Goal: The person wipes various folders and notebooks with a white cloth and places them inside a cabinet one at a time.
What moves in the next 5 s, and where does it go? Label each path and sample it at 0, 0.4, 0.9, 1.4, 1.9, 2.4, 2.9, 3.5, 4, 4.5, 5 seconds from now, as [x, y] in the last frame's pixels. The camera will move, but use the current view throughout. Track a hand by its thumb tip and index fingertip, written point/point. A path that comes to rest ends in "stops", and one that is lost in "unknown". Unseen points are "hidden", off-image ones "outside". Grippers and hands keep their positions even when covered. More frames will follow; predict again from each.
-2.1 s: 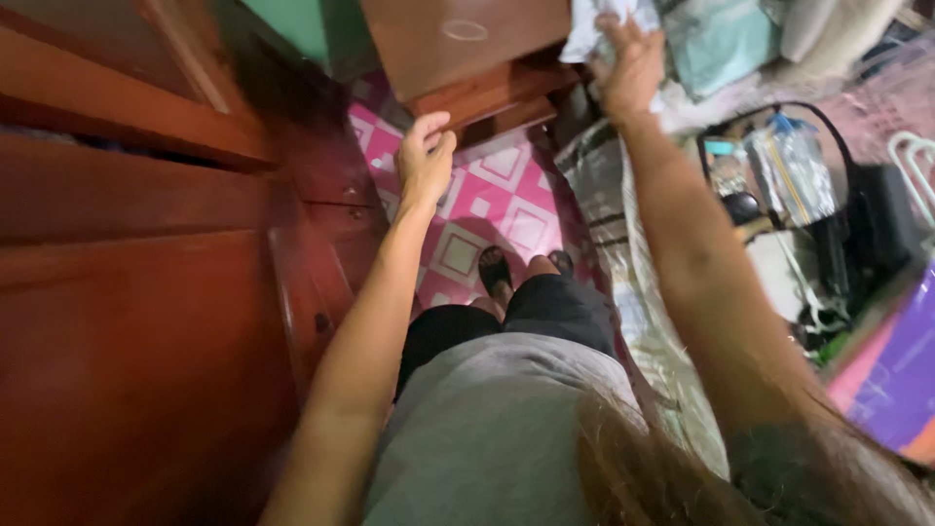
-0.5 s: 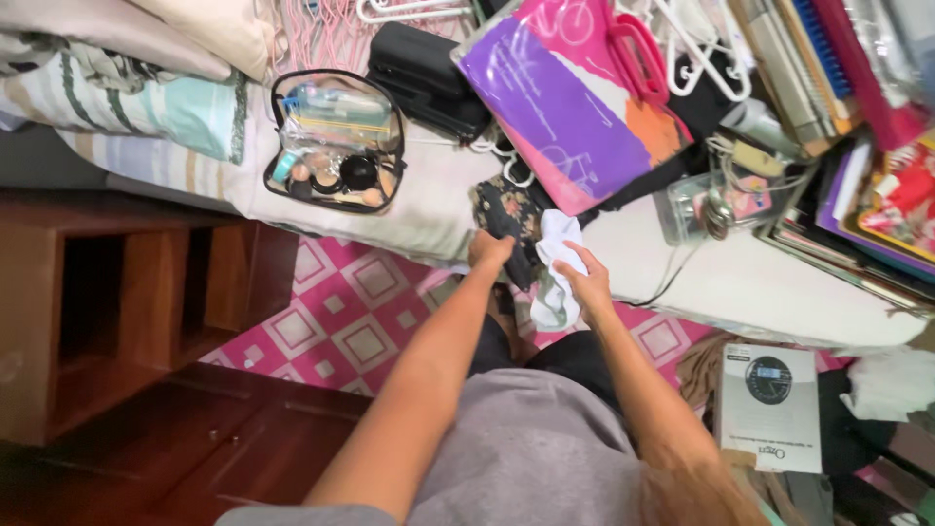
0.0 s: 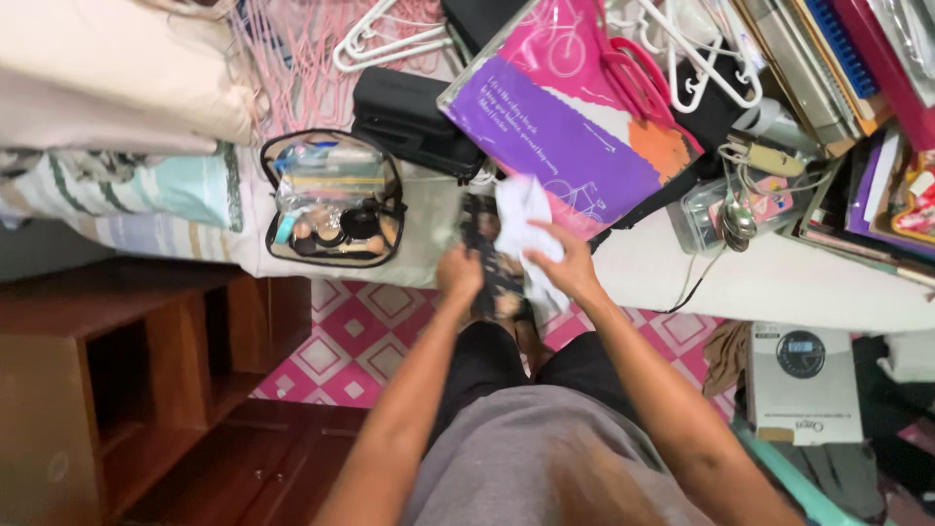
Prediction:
white cloth: [526, 234] [507, 78] [544, 97] [513, 50] [619, 118] [659, 143] [667, 151] [586, 91] [550, 192] [543, 252] [675, 260]
black floral pouch: [492, 260] [444, 228] stops
pink and purple document case with handle: [570, 117] [570, 117] [577, 109] [576, 115] [565, 126] [591, 102] [577, 108] [566, 141] [537, 212] [497, 247] [605, 267]
left hand: [474, 251]/[465, 253] [439, 217]/[416, 198] [473, 127]/[445, 120] [475, 135]/[443, 129] [471, 132]/[441, 126] [537, 109]/[526, 67] [615, 70]/[634, 55] [580, 157]/[590, 149] [518, 229]/[517, 213] [513, 296]/[505, 299] [557, 302]/[545, 286]
right hand: [527, 251]/[530, 220] [520, 116]/[503, 71] [540, 142]/[540, 105] [524, 48]/[517, 3] [605, 141]/[611, 91] [645, 168]/[672, 144] [643, 182]/[664, 159] [616, 151]/[625, 106] [580, 229]/[569, 201] [561, 293]/[554, 267] [667, 276]/[678, 253]

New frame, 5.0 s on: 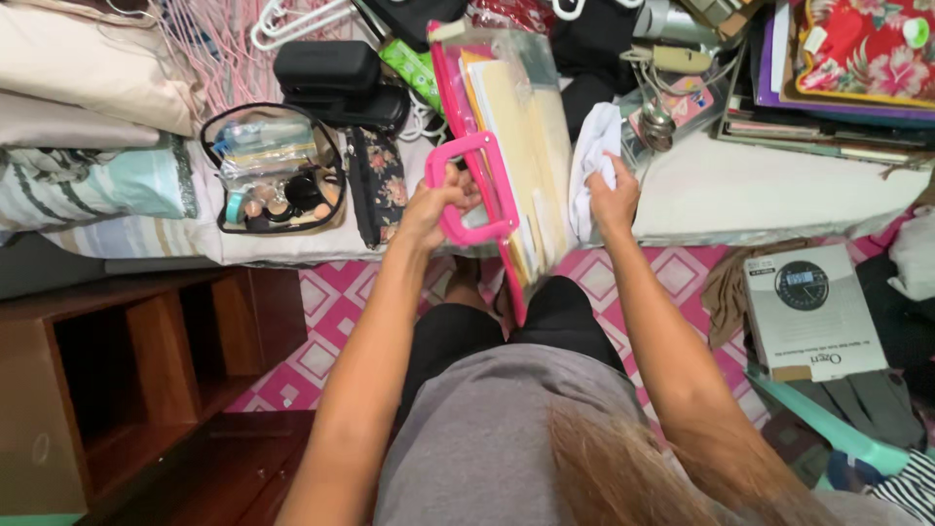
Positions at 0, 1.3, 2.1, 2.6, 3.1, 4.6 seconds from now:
white cloth: [595, 161] [487, 62] [548, 133] [552, 197] [530, 274] [519, 214]
pink and purple document case with handle: [504, 161] [468, 179] [471, 178] [471, 171] [510, 170] [480, 110]
left hand: [466, 204]/[449, 188] [429, 222]/[421, 202] [415, 221]/[416, 202] [416, 224]/[409, 205] [481, 217]/[471, 192] [484, 184]/[469, 172]
right hand: [589, 178]/[598, 155] [498, 91]/[489, 69] [537, 150]/[550, 129] [536, 204]/[558, 186] [543, 247]/[525, 249] [505, 264]/[523, 212]

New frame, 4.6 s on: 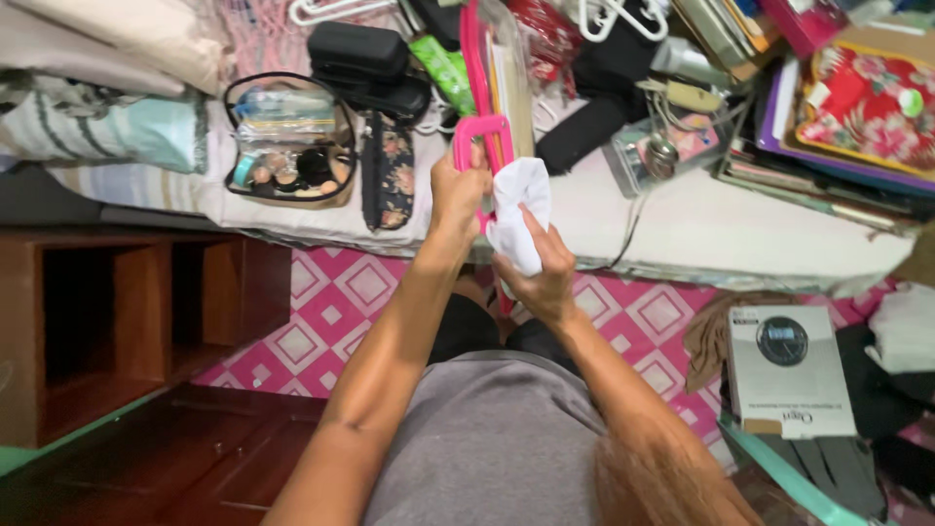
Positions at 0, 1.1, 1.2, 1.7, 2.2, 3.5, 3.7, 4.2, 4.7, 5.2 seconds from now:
white cloth: [519, 209] [555, 117] [580, 124] [871, 19] outside outside outside [839, 2] outside [547, 166]
pink and purple document case with handle: [497, 110] [401, 87] [402, 87] [385, 83] stops
black binder with photo cover: hidden hidden hidden outside outside outside outside [660, 7] outside [523, 82]
left hand: [489, 180]/[477, 165] [336, 109]/[298, 85] [367, 95]/[341, 63] [723, 29]/[725, 5] outside outside outside [614, 97]/[603, 88] [574, 53]/[553, 51] [492, 116]/[466, 127]
right hand: [498, 257]/[523, 207] [542, 126]/[561, 115] [570, 125]/[585, 116] [843, 30]/[884, 9] outside outside outside [795, 38]/outside [622, 35]/outside [567, 182]/[540, 160]

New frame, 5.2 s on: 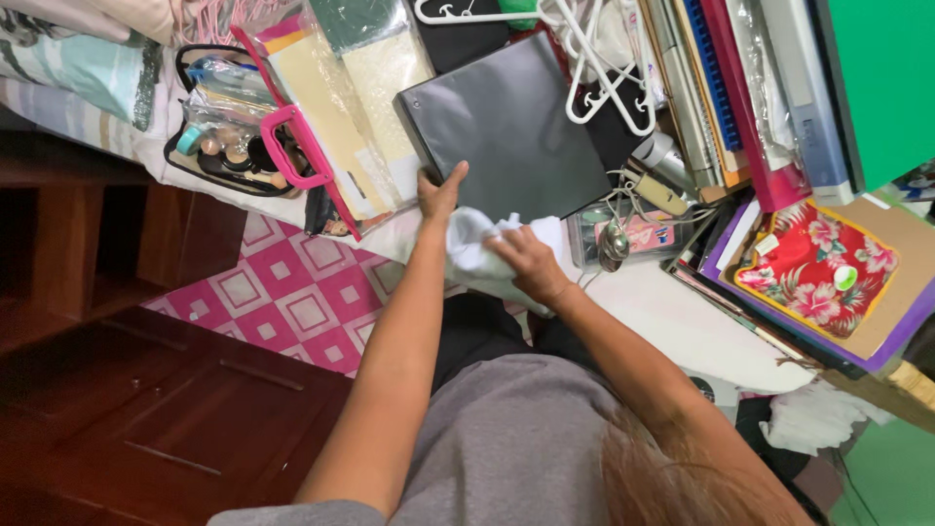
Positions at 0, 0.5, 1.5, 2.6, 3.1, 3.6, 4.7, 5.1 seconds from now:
white cloth: [497, 248] [465, 176] outside outside outside outside [909, 167] [917, 109]
black binder with photo cover: [504, 139] [502, 142] [477, 145] stops
green spiral-bound folder: [891, 85] [891, 85] [891, 85] [807, 45] [819, 39] [829, 24] outside outside
left hand: [464, 165]/[438, 162] [439, 172]/[424, 168] [709, 99]/[704, 66] [829, 79]/[785, 28] [837, 90]/[800, 30] [881, 103]/[905, 54] [875, 126]/[884, 19] [847, 96]/[895, 48]
right hand: [513, 266]/[489, 243] [479, 209]/[479, 163] [877, 142]/[934, 95] outside outside outside [925, 157]/outside outside

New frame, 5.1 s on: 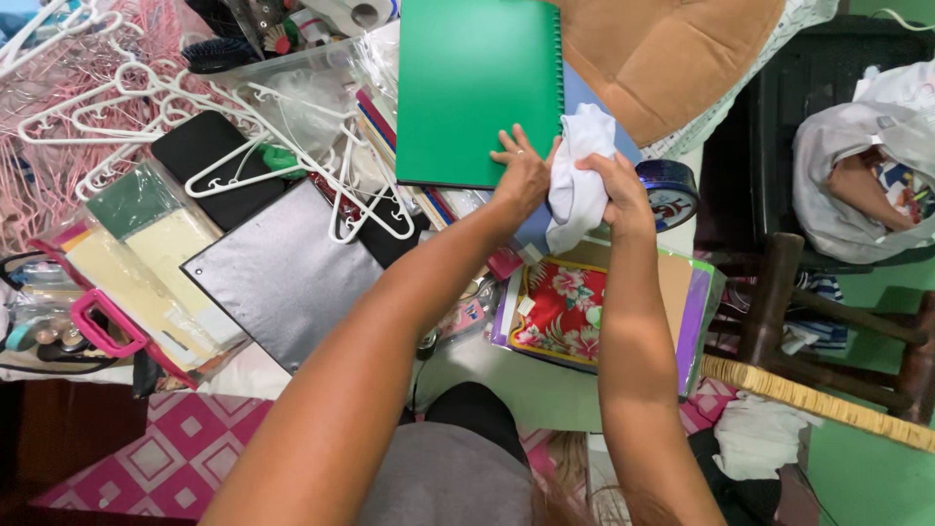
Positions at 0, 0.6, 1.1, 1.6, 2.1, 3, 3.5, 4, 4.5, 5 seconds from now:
white cloth: [579, 172] [597, 141] [427, 126] [295, 375] [346, 259] [483, 168] [455, 75] [625, 172] [625, 230] [480, 288]
green spiral-bound folder: [479, 92] [465, 130] [297, 240] [184, 299] [271, 280] [299, 273] stops
blue folder: [584, 124] [584, 124] [584, 124] [584, 124] [584, 124] [584, 124] [584, 124] [531, 130] [486, 169] [360, 259]
left hand: [541, 171]/[553, 131] [503, 207]/[527, 172] [220, 287]/[165, 253] [87, 361]/[67, 351] [274, 347]/[270, 345] [393, 265]/[391, 267] [460, 162]/[442, 156] [501, 160]/[467, 153] [438, 226]/[436, 206] [303, 324]/[312, 288]
right hand: [583, 163]/[584, 146] [616, 123]/[601, 98] [393, 156]/[415, 127] [278, 333]/[261, 334] [340, 292]/[342, 258] [453, 212]/[483, 184] [443, 90]/[452, 61] [600, 159]/[628, 161] [621, 215]/[634, 208] [455, 312]/[431, 262]

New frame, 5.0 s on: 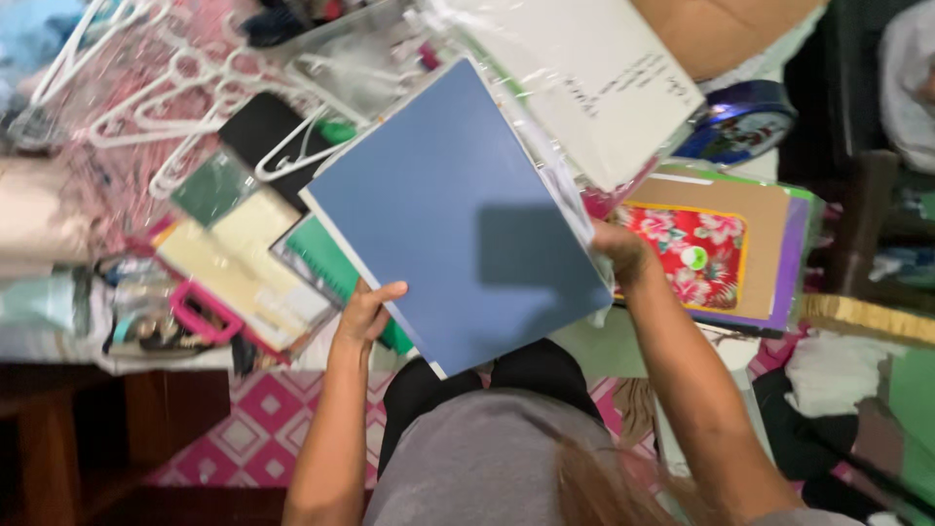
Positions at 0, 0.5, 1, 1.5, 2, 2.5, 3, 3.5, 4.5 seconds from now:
white cloth: [581, 234] [407, 253] [346, 341] [338, 238] [384, 211] [537, 236] [660, 253] [640, 268] [640, 268]
black binder with photo cover: [299, 266] [299, 266] hidden hidden hidden hidden hidden [317, 281] [300, 301]
blue folder: [459, 216] [364, 236] [364, 257] [372, 260] [373, 266] [387, 247] [385, 246] [391, 247] [384, 274]
left hand: [403, 288]/[402, 253] [358, 281]/[342, 259] [323, 315]/[319, 312] [328, 301]/[311, 298] [322, 300]/[307, 301] [334, 267]/[318, 269] [350, 283]/[320, 293] [377, 288]/[346, 297] [341, 315]/[332, 312]
right hand: [569, 258]/[531, 212] [408, 318]/[391, 266] [360, 371]/[327, 338] [340, 265]/[327, 234] [388, 235]/[380, 202] [542, 266]/[540, 233] [586, 238]/[620, 223] [430, 225]/[463, 216] [395, 233]/[411, 213]

